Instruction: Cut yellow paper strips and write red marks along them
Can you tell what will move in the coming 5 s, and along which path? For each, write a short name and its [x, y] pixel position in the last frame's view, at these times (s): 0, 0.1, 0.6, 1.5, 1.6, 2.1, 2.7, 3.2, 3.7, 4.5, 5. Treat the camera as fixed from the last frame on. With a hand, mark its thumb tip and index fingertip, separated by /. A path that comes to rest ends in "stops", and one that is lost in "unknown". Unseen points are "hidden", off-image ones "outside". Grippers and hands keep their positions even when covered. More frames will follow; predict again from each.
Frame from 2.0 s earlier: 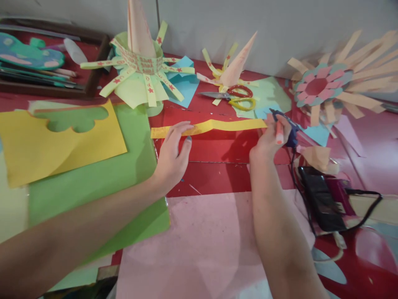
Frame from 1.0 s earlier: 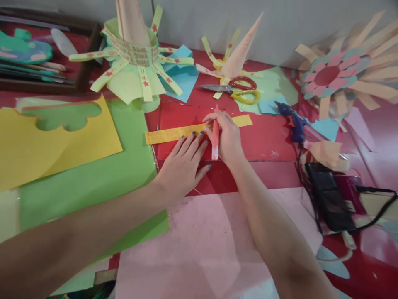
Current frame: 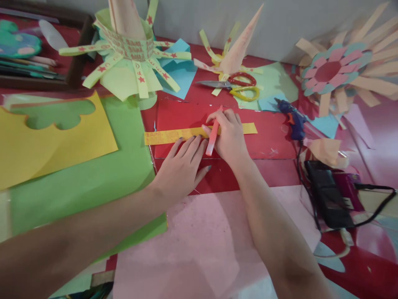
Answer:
red pen: [214, 133] [215, 133] [233, 132] [238, 121] [241, 125] [233, 122] [234, 121] [231, 121] [233, 121] stops
right hand: [204, 124]/[208, 124] [208, 124]/[210, 124] [218, 107]/[198, 110] [227, 101]/[216, 105] [234, 100]/[223, 100] [206, 106]/[198, 127] [205, 112]/[215, 128] [203, 114]/[213, 129] [204, 115]/[214, 128] [207, 114]/[217, 127] [207, 116]/[218, 127]

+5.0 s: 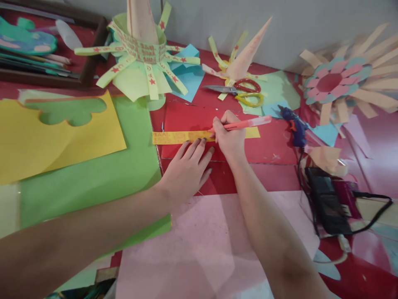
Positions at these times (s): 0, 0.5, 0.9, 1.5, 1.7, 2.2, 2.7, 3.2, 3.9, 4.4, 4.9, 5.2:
right hand: [214, 119]/[224, 130] [215, 118]/[223, 131] [214, 117]/[225, 131] [213, 115]/[215, 129] [221, 109]/[217, 127] [212, 116]/[223, 132] [212, 117]/[222, 133] [213, 116]/[222, 132] [213, 118]/[223, 133] [219, 115]/[226, 130] [217, 120]/[225, 133] [220, 117]/[228, 131]

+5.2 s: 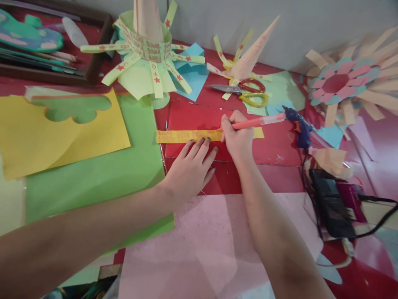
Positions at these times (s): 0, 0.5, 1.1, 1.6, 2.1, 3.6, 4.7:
red pen: [252, 123] [251, 120] [254, 119] [249, 119] [254, 139] [247, 126] [245, 126]
right hand: [225, 117]/[232, 130] [224, 120]/[233, 131] [226, 118]/[233, 130] [224, 121]/[234, 130] [233, 111]/[237, 118] [216, 120]/[226, 132] [217, 123]/[228, 133]

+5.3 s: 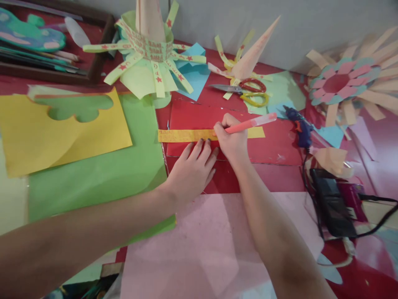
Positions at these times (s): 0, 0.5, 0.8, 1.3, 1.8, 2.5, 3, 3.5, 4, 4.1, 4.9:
red pen: [246, 125] [249, 124] [252, 124] [253, 126] [251, 126] [253, 127] [253, 126] [253, 125] stops
right hand: [217, 125]/[229, 132] [218, 122]/[230, 132] [222, 123]/[233, 132] [221, 120]/[231, 132] [220, 123]/[232, 134] [222, 121]/[233, 133] [221, 122]/[233, 133] [222, 123]/[233, 133] [226, 121]/[237, 131] stops

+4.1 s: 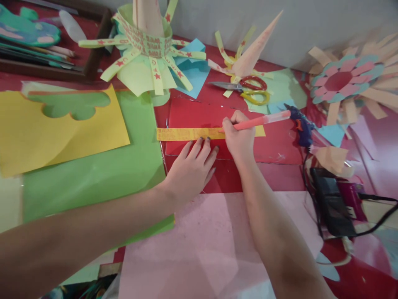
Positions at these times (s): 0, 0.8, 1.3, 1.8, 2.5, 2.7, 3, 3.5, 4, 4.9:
red pen: [256, 122] [256, 121] [250, 120] [253, 117] [255, 127] [253, 124] [248, 126] [245, 128] [246, 124] [246, 123]
right hand: [227, 119]/[237, 129] [226, 121]/[236, 130] [226, 123]/[236, 130] [229, 121]/[239, 129] [220, 113]/[225, 129] [217, 116]/[231, 133] [216, 123]/[226, 134] [216, 125]/[226, 135] stops

